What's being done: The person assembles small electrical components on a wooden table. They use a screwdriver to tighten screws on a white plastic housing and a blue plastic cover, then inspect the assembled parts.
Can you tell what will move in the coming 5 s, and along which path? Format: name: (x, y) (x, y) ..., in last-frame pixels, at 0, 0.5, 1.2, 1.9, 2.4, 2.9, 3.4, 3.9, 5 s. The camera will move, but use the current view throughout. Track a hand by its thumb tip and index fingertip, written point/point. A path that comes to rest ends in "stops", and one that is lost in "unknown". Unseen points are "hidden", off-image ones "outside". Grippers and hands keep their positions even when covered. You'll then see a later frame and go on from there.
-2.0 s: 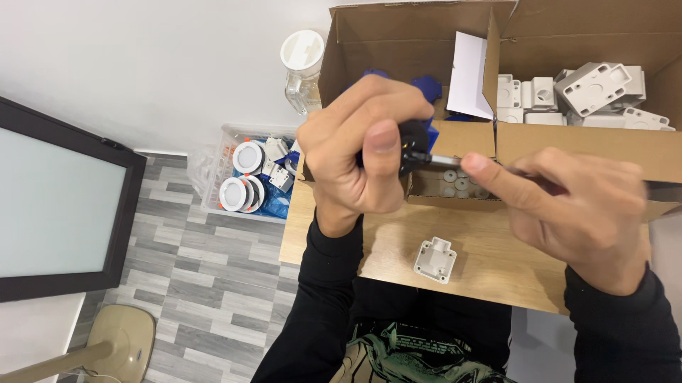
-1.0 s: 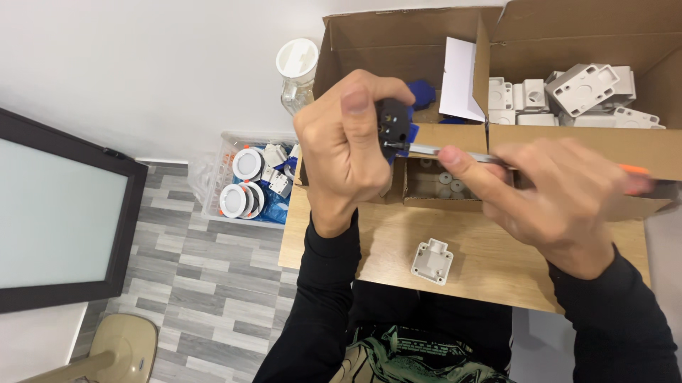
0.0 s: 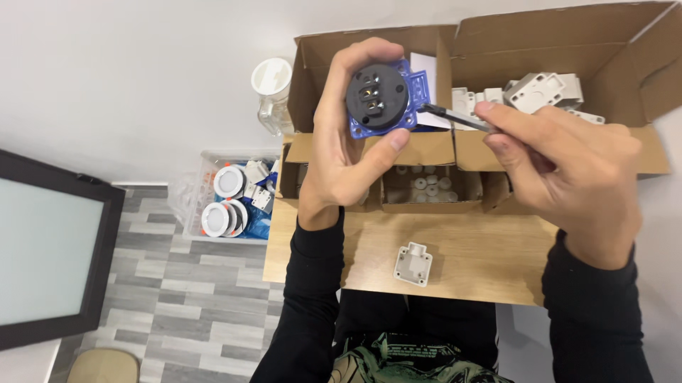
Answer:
blue socket with flip cover and black back: (384, 98) (381, 98) (452, 117) (464, 143) (474, 144) (472, 143) (469, 143) (466, 142) (453, 172)
metal screwdriver shaft: (467, 119) (472, 121) (490, 159) (600, 191) (672, 84) (670, 83) (665, 92) (657, 122) (481, 269)
orange and clear screwdriver handle: hidden hidden hidden hidden (501, 175) (500, 174) (498, 172) (501, 170) (553, 146)
left hand: (402, 130)/(393, 52) (402, 130)/(389, 47) (431, 99)/(485, 80) (439, 102)/(503, 117) (439, 111)/(510, 106) (437, 110)/(507, 106) (435, 107)/(506, 102) (436, 105)/(506, 103) (435, 156)/(499, 106)
right hand: (493, 125)/(488, 109) (497, 127)/(492, 109) (437, 167)/(506, 95) (542, 178)/(507, 121) (584, 111)/(521, 156) (578, 110)/(510, 136) (575, 117)/(517, 147) (571, 141)/(507, 126) (446, 189)/(480, 171)

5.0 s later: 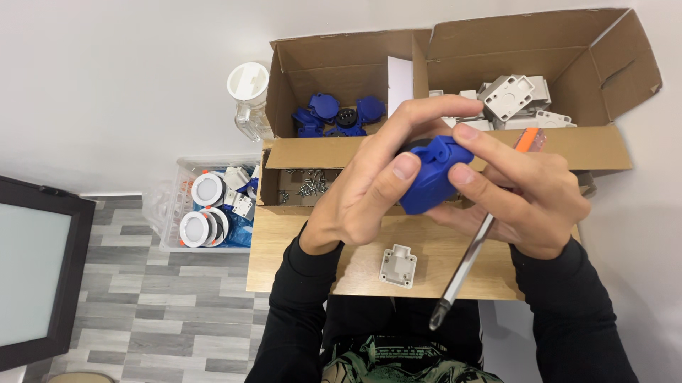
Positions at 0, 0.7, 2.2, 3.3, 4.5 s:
blue socket with flip cover and black back: (433, 173) (418, 129) (430, 129) (347, 82) hidden
white plastic housing: (397, 266) (397, 266) (397, 266) (397, 266) (378, 223)
metal screwdriver shaft: (464, 268) (477, 208) (502, 127) (386, 279) (372, 250)
orange and clear screwdriver handle: (526, 146) (504, 171) (512, 155) (521, 201) (511, 204)
left hand: (414, 160)/(474, 108) (423, 146)/(432, 73) (428, 138)/(440, 98) (375, 94)/(350, 47) (379, 95)/(371, 78)
right hand: (426, 190)/(459, 172) (443, 191)/(474, 119) (462, 131)/(470, 98) (412, 269)/(383, 234) (408, 256)/(374, 211)

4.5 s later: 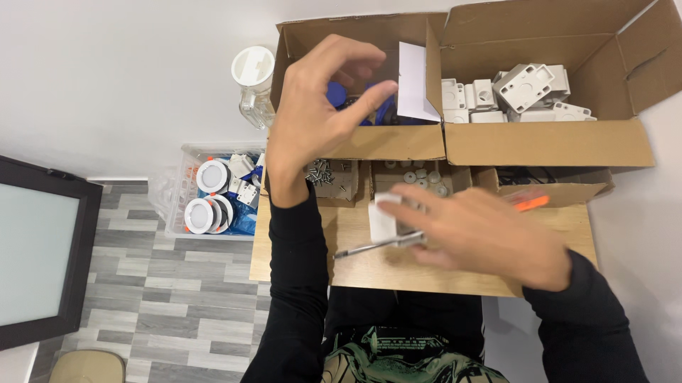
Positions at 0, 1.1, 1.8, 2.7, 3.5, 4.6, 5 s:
white plastic housing: (386, 218) (470, 188) (472, 192) (455, 250) (402, 252) (392, 237) (396, 233)
metal screwdriver shaft: (378, 245) (487, 276) (489, 275) (647, 75) (525, 194) (503, 292) (453, 294)
orange and clear screwdriver handle: (525, 202) (566, 169) (577, 163) (579, 155) (478, 230) (372, 266) (376, 268)
left hand: (392, 84)/(384, 65) (431, 214)/(477, 106) (428, 211)/(481, 120) (441, 278)/(462, 222) (420, 282)/(401, 232) (407, 278)/(382, 253) (412, 274)/(379, 258)
right hand: (415, 252)/(381, 205) (447, 220)/(481, 165) (447, 218)/(491, 158) (653, 83)/(587, 137) (482, 224)/(476, 225) (467, 288)/(467, 278) (427, 290)/(424, 267)

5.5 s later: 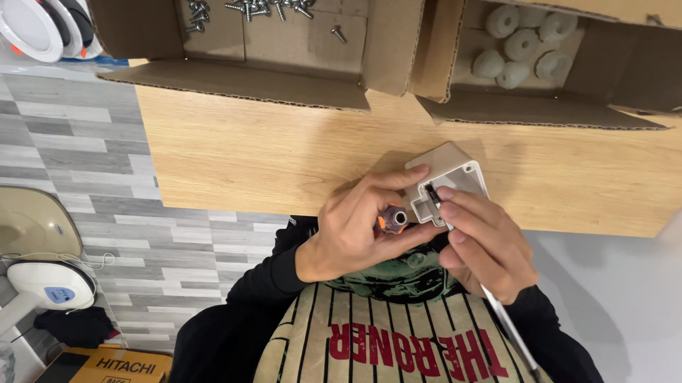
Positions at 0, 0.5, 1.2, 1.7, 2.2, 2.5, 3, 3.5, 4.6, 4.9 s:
orange and clear screwdriver handle: (392, 219) (395, 227) (397, 227) (399, 228) stops
left hand: (445, 231)/(400, 202) (439, 220)/(401, 208) stops
right hand: (442, 262)/(451, 232) (444, 255)/(452, 230) (446, 252)/(452, 228) (443, 249)/(450, 230) (446, 249)/(456, 231) (446, 251)/(457, 234) (453, 247)/(463, 232) (444, 247)/(453, 224) stops

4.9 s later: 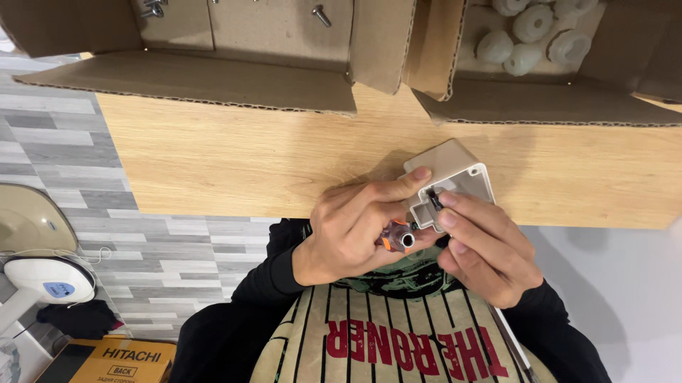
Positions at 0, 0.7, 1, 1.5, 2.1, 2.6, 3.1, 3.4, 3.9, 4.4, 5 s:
metal screwdriver shaft: (497, 309) (493, 308) (494, 307) (494, 308) (490, 309) (489, 310) (489, 312) (492, 312) (492, 311) (489, 313) (511, 306)
left hand: (438, 228)/(401, 211) (438, 227)/(401, 211) (439, 228)/(407, 208) (439, 228)/(403, 212) (438, 228)/(404, 211) (439, 226)/(405, 211) (441, 229)/(404, 213) (442, 230)/(404, 213) (442, 229)/(403, 213) (441, 235)/(405, 212) (455, 242)/(401, 203)

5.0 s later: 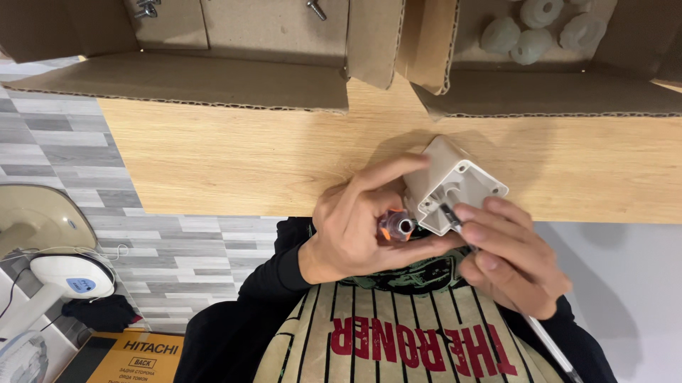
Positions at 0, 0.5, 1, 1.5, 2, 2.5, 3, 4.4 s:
white plastic housing: (455, 184) (461, 185) (460, 186) (460, 187) (463, 188) (467, 188) (470, 190) (479, 197)
metal screwdriver shaft: (520, 306) (534, 284) (533, 284) (529, 291) (526, 293) (530, 297) (535, 300) (544, 312)
orange and clear screwdriver handle: (396, 226) (403, 220) (403, 227) (406, 231) (407, 231) (410, 231) (410, 229) (418, 233)
left hand: (461, 239)/(404, 200) (445, 216)/(402, 200) (453, 223)/(403, 207) (446, 228)/(404, 211) (452, 228)/(404, 212) (453, 235)/(408, 216) (455, 230)/(411, 213) (468, 243)/(419, 219)
right hand: (453, 264)/(469, 250) (477, 253)/(482, 237) (472, 249)/(477, 241) (463, 251)/(473, 245) (453, 244)/(464, 235) (456, 249)/(471, 246) (459, 251)/(478, 248) (459, 254)/(488, 256)

